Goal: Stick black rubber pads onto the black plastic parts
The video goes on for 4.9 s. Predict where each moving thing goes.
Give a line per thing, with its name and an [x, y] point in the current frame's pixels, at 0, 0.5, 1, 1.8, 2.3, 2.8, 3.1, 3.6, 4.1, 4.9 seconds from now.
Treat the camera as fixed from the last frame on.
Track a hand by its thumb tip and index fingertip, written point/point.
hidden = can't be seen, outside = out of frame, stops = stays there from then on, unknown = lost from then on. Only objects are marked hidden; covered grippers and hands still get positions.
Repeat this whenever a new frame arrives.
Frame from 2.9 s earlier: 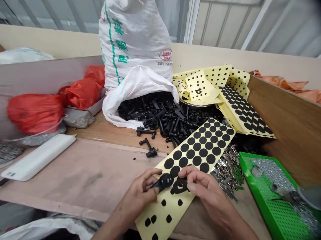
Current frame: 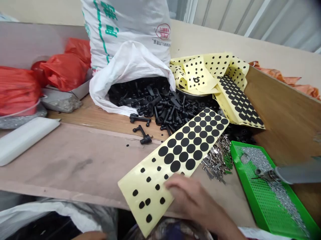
black plastic handle: [144, 135] [144, 135] [144, 135] [144, 135] [144, 135] [142, 135] [140, 140] [130, 153] [150, 173] [162, 179]
black rubber ring pad: [175, 166] [175, 166] [175, 166] [173, 170] [173, 172] [174, 180] [176, 181] [180, 175] [176, 178] [171, 177]
right hand: [169, 189]/[160, 192] [178, 171]/[177, 167] [179, 171]/[176, 171] [180, 168]/[176, 170] [179, 171]/[176, 178] [182, 180]/[180, 187] [184, 180]/[185, 183] [187, 175]/[190, 179] [182, 176]/[185, 179] [178, 175]/[182, 180]

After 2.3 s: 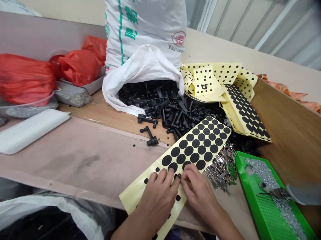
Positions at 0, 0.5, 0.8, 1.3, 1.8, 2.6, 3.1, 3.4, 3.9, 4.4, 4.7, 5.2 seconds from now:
black plastic handle: [150, 137] [150, 135] [146, 141] [136, 153] [155, 175] [168, 183] stops
black rubber ring pad: [179, 177] [180, 186] [182, 186] [187, 181] [185, 184] [178, 182] stops
left hand: [171, 188]/[178, 179] [155, 140]/[153, 135] [145, 152]/[151, 141] [143, 158]/[138, 151] [164, 182]/[165, 168] [173, 188]/[179, 175] [170, 187]/[177, 172] [171, 184]/[175, 172] [173, 184]/[175, 171] [169, 187]/[175, 171] [169, 185]/[175, 172] [173, 184]/[175, 174]
right hand: [185, 177]/[183, 183] [189, 186]/[187, 193] [191, 186]/[192, 190] [194, 182]/[197, 185] [194, 183]/[195, 186] [188, 181]/[191, 186] [187, 182]/[189, 186] [186, 182]/[189, 186] stops

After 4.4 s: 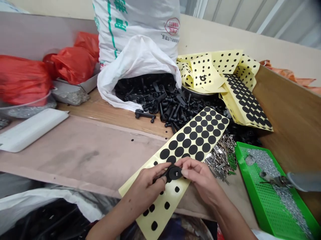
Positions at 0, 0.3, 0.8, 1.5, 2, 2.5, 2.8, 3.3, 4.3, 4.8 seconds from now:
black plastic handle: [167, 175] [166, 175] [166, 175] [167, 175] [153, 189] hidden hidden hidden hidden hidden
black plastic handle: [145, 115] [145, 115] [145, 115] [145, 115] [145, 115] [145, 115] [145, 115] [145, 115] [139, 130] [151, 132]
black rubber ring pad: [175, 173] [174, 173] [174, 173] [173, 173] [160, 184] hidden hidden hidden hidden hidden
black rubber ring pad: [171, 159] [171, 159] [171, 159] [171, 159] [171, 159] [171, 159] [170, 161] [169, 161] [172, 170] [180, 163]
left hand: [166, 178]/[173, 163] [166, 176]/[172, 164] [170, 175]/[173, 166] [173, 171]/[172, 166] [158, 192]/[161, 176] [132, 201]/[143, 183] [167, 170]/[171, 162] [165, 171]/[170, 165] [136, 129]/[143, 133] [149, 136]/[154, 130]
right hand: [182, 171]/[186, 176] [181, 171]/[184, 176] [180, 172]/[183, 176] [186, 171]/[181, 174] [166, 187]/[153, 178] [177, 160]/[171, 159] [177, 161]/[173, 164] [176, 161]/[174, 166] [181, 170]/[183, 171] [185, 163]/[189, 167]

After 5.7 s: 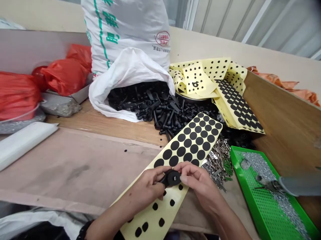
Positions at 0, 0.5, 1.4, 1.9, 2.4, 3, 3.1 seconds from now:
black plastic handle: [166, 180] [162, 187] [162, 185] [150, 193] outside hidden hidden
black rubber ring pad: [174, 178] [172, 180] [168, 182] [157, 191] outside hidden hidden
left hand: [167, 189]/[177, 170] [165, 178]/[178, 174] [170, 178]/[171, 177] [158, 192]/[163, 181] outside/[34, 229] [159, 195]/[160, 184] [160, 191]/[163, 177]
right hand: [181, 178]/[185, 182] [177, 179]/[183, 183] [175, 177]/[174, 183] [165, 179]/[158, 177] [157, 176]/[153, 169] [167, 177]/[166, 169] [170, 174]/[165, 169]

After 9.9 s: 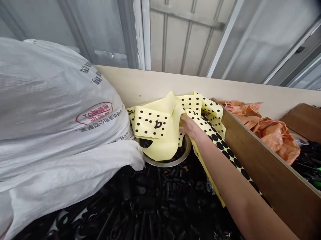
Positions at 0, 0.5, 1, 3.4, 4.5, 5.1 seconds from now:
bunch of used yellow backing sheets: [160, 125] [157, 115] [153, 103] [149, 99] stops
stack of yellow pad sheets: [223, 153] [223, 153] [223, 153] [216, 154] [218, 148] [216, 150]
small yellow basket of black pins: hidden hidden hidden hidden [190, 117] [181, 119]
right hand: [179, 108]/[177, 108] [175, 119]/[176, 114] [180, 107]/[178, 106] [195, 128]/[195, 129] [201, 122]/[199, 123] [201, 123]/[200, 124]

